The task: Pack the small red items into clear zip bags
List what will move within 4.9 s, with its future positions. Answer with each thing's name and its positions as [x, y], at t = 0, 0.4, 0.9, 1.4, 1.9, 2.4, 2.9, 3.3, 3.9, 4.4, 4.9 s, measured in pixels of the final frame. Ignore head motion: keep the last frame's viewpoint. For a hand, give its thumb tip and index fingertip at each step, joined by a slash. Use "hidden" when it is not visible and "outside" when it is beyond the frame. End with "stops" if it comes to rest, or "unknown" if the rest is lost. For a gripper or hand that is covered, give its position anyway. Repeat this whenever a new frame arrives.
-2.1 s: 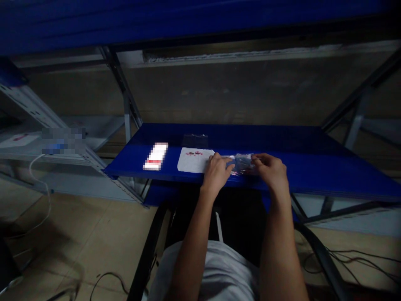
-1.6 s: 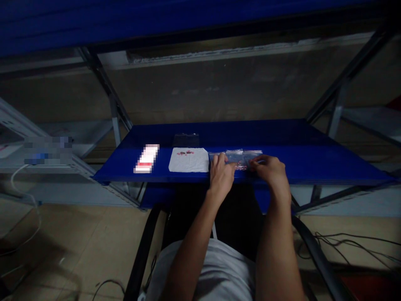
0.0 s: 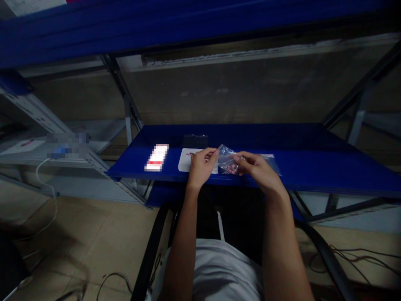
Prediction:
clear zip bag: [228, 160] [227, 158] [218, 153] [221, 154] [225, 157] [226, 158] [221, 154] [226, 156] [228, 157] [226, 158] [224, 157]
left hand: [219, 153]/[221, 152] [220, 151]/[219, 151] [219, 149]/[219, 150] [227, 155]/[225, 156] [229, 161]/[228, 161] [228, 159]/[227, 160] [227, 159]/[227, 161] [226, 157]/[226, 160] [224, 157]/[226, 160] [220, 157]/[222, 161] [217, 157]/[218, 160]
right hand: [232, 158]/[230, 160] [236, 154]/[235, 154] [241, 151]/[242, 151] [226, 154]/[226, 155] [224, 156]/[224, 157] [225, 156]/[224, 156] [224, 153]/[225, 154] [225, 154]/[225, 153] [228, 158]/[226, 160] stops

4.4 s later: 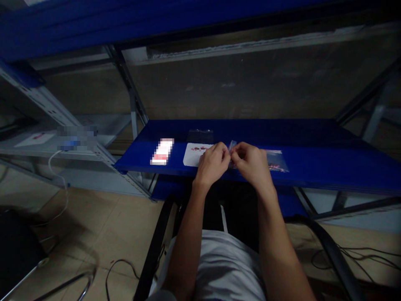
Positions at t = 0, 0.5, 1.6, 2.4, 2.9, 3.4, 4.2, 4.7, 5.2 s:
clear zip bag: [232, 152] [230, 152] [226, 149] [221, 152] [226, 141] [221, 140] [213, 139] [214, 138] [222, 134]
left hand: [227, 151]/[228, 155] [223, 151]/[224, 154] [218, 153]/[229, 149] [218, 150]/[217, 147] [204, 141]/[207, 139] [206, 142]/[210, 139] [206, 143]/[210, 140] [206, 141]/[209, 138] [205, 141]/[208, 138]
right hand: [232, 152]/[231, 155] [234, 152]/[233, 155] [229, 151]/[231, 154] [228, 152]/[229, 150] [232, 138]/[233, 140] unknown

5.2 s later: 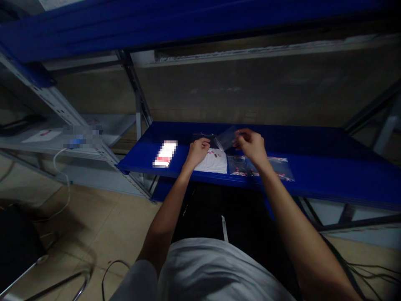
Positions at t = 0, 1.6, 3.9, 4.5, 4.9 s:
clear zip bag: hidden [276, 169] [276, 168] [277, 167] [274, 153]
left hand: [209, 145]/[212, 142] [221, 139]/[219, 133] [277, 175]/[275, 170] [276, 170]/[276, 171] [266, 165]/[269, 162]
right hand: [236, 136]/[233, 134] [232, 143]/[228, 141] [291, 173]/[294, 177] [293, 172]/[293, 175] [286, 160]/[284, 161]

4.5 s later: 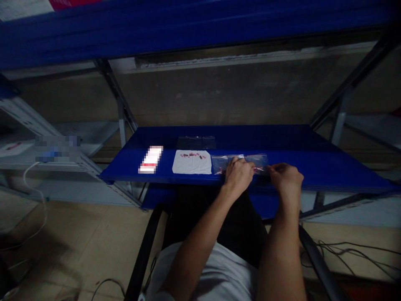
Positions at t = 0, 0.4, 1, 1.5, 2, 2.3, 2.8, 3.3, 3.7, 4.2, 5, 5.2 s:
clear zip bag: [256, 164] [251, 151] [221, 161] [220, 162] [221, 162] [220, 162] [211, 156] [213, 160] stops
left hand: [253, 167]/[254, 168] [243, 163]/[246, 160] [211, 152]/[213, 152] [208, 153]/[210, 154] [208, 155]/[210, 155] [210, 157]/[211, 159] [213, 155]/[212, 157] [215, 162]/[215, 161] [216, 163]/[215, 163] [214, 160]/[212, 163] [207, 159]/[209, 163] [206, 159]/[208, 163]
right hand: [269, 167]/[269, 169] [260, 157]/[259, 158] [228, 161]/[231, 162] [228, 162]/[231, 163] [228, 162]/[230, 163] [228, 161]/[230, 161] [219, 155]/[221, 156] [210, 156]/[215, 159] [211, 157]/[212, 162] stops

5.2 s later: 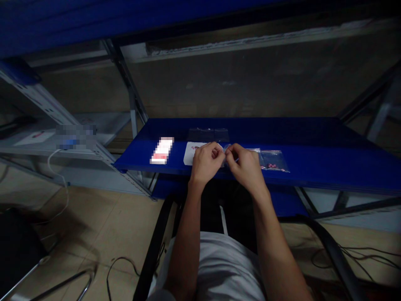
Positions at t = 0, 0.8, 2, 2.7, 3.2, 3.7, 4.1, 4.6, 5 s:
clear zip bag: [225, 153] [223, 152] [212, 148] [209, 152] [207, 136] [197, 141] [196, 140] [198, 139] [204, 134]
left hand: [221, 152]/[223, 156] [219, 149]/[219, 152] [210, 147]/[210, 147] [198, 149]/[203, 146] [184, 144]/[190, 142] [189, 147]/[193, 145] [189, 149]/[194, 148] [187, 148]/[192, 147] [183, 144]/[188, 141]

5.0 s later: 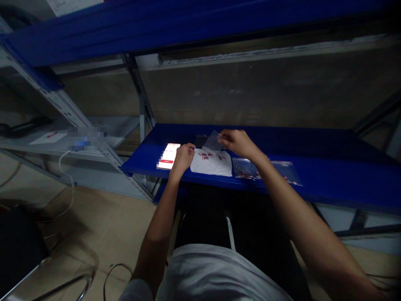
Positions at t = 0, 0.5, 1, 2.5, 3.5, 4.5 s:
clear zip bag: [213, 142] [235, 155] [234, 163] [203, 140] [210, 140] [210, 140]
clear zip bag with red items: [244, 169] [244, 169] hidden hidden [245, 168] [241, 161]
left hand: [191, 151]/[196, 148] [224, 152]/[222, 149] [224, 156]/[219, 150] [194, 142]/[197, 140] [245, 174]/[245, 171] [233, 157]/[233, 147]
right hand: [220, 140]/[219, 140] [237, 157]/[242, 155] [242, 163]/[244, 160] [197, 140]/[202, 139] [259, 170]/[258, 168] [246, 167]/[241, 160]

